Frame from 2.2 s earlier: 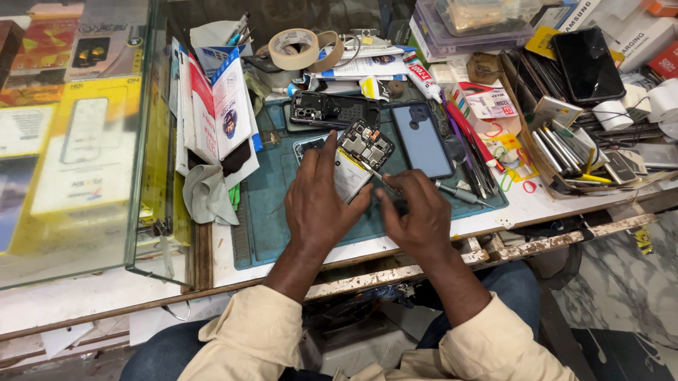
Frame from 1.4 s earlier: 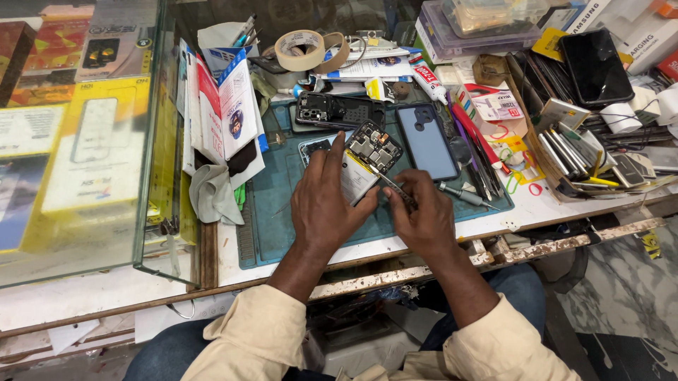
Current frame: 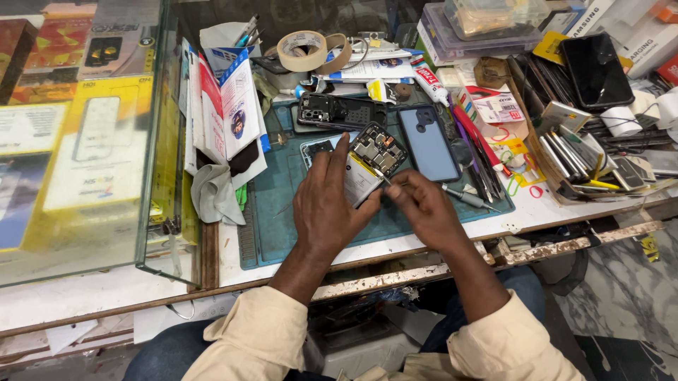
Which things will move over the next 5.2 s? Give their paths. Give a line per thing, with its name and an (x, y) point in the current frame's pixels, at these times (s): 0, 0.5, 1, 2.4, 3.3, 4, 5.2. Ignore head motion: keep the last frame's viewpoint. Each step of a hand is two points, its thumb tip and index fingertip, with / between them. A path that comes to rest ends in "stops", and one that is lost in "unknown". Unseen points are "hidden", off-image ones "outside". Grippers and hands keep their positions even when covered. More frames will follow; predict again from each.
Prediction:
opened phone with white battery: (361, 169) (355, 169) (357, 170) (355, 170) (343, 170) (364, 163) (352, 169)
left hand: (378, 196)/(342, 134) (372, 192)/(334, 133) (370, 196)/(336, 135) (370, 197)/(335, 134) (359, 195)/(323, 136) (377, 185)/(340, 123) (365, 200)/(330, 133)
right hand: (393, 190)/(390, 189) (390, 185)/(393, 189) (387, 185)/(391, 185) (386, 183)/(384, 191) (370, 188)/(378, 180) (382, 181)/(383, 178) (383, 186)/(381, 196)

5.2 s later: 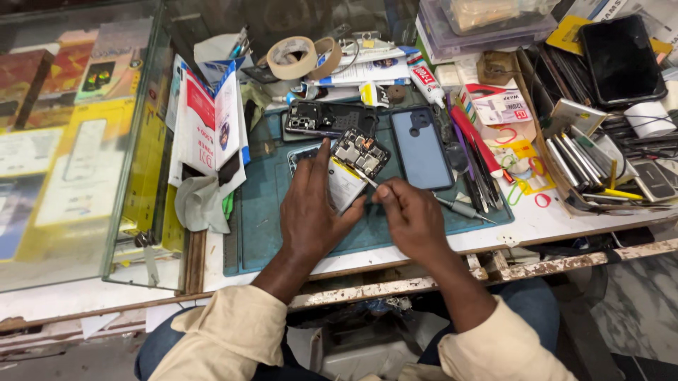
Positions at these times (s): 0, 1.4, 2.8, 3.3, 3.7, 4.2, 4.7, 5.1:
thin metal tool with white tip: (376, 185) (389, 188) stops
right hand: (383, 190)/(382, 200) (384, 188)/(391, 186) (383, 188)/(394, 183) (390, 180)/(389, 193) (390, 188)/(393, 186) (383, 196)/(384, 190) (392, 183)/(387, 197) (386, 189)/(393, 189)

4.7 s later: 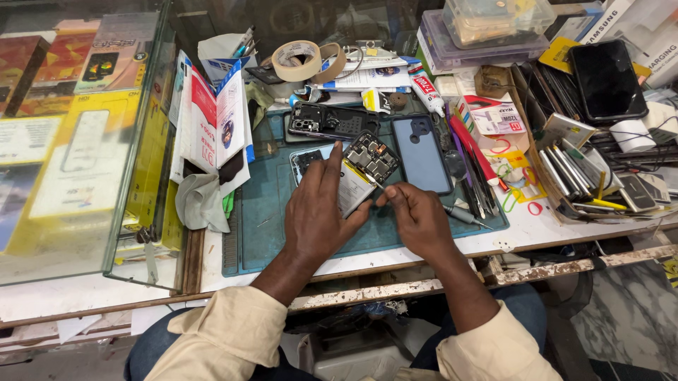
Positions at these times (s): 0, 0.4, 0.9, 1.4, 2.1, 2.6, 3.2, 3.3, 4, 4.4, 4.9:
opened phone with white battery: (355, 178) (354, 177) (354, 177) (354, 178) (343, 192) (344, 213) (340, 217) stops
thin metal tool with white tip: (385, 188) (386, 190) (384, 189) (386, 188) (420, 177) (403, 184) (385, 202) (382, 203) (389, 199) (392, 200) (396, 201)
left hand: (366, 208)/(334, 143) (366, 207)/(333, 142) (366, 206)/(333, 142) (367, 207)/(335, 142) (350, 224)/(338, 157) (347, 245)/(354, 184) (376, 210)/(376, 188) (374, 203)/(374, 193) (363, 200)/(361, 204) (363, 203)/(359, 207) (362, 205)/(358, 214)
right hand: (388, 188)/(382, 202) (384, 193)/(390, 194) (389, 190)/(381, 196) (388, 190)/(391, 189) (428, 181)/(411, 188) (406, 188)/(400, 192) (386, 204)/(385, 206) (384, 206)/(382, 206) (388, 201)/(390, 199) (388, 199)/(391, 198) (387, 201)/(396, 198)

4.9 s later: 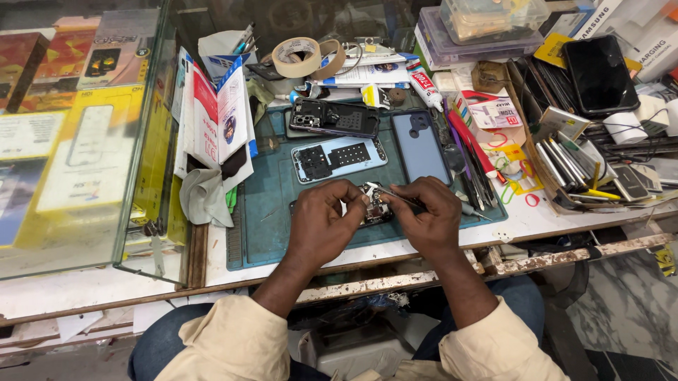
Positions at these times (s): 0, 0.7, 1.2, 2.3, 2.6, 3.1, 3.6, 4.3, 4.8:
thin metal tool with white tip: (396, 196) (395, 193) (379, 215) (383, 213) (377, 211) (378, 257) (379, 250) (238, 192) (272, 185)
left hand: (362, 199)/(359, 208) (368, 201)/(365, 208) (352, 194)/(346, 200) (347, 194)/(350, 193) (352, 216)/(350, 203) (370, 265)/(360, 261) (368, 259)/(370, 245) (238, 195)/(258, 172) (269, 199)/(273, 170)
right hand: (387, 196)/(396, 192) (389, 193)/(397, 192) (372, 218)/(380, 212) (375, 217)/(387, 211) (373, 215)/(385, 208) (384, 265)/(395, 256) (397, 256)/(388, 258) (277, 217)/(278, 213) (281, 202)/(294, 203)

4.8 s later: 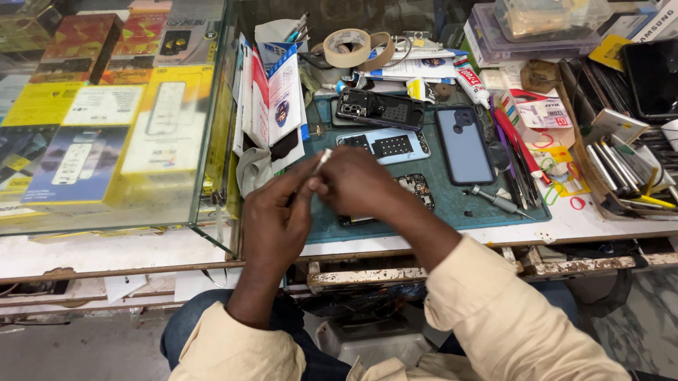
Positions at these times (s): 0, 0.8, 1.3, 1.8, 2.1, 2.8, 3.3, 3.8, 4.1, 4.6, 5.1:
thin metal tool with white tip: (317, 169) (393, 249) stops
small thin blade: hidden (425, 245) (411, 251) stops
left hand: (313, 183)/(318, 155) (377, 256)/(382, 248) (378, 258)/(385, 251) (380, 257)/(384, 251) (376, 255)/(383, 252) (377, 253)/(385, 252) (380, 253)/(387, 251) stops
right hand: (317, 189)/(329, 191) (431, 245)/(426, 236) (420, 257)/(417, 249) (419, 259)/(416, 250) (421, 262)/(414, 252) (426, 261)/(423, 253) (421, 260)/(418, 253) (431, 259)/(425, 253) (423, 260)/(422, 251) stops

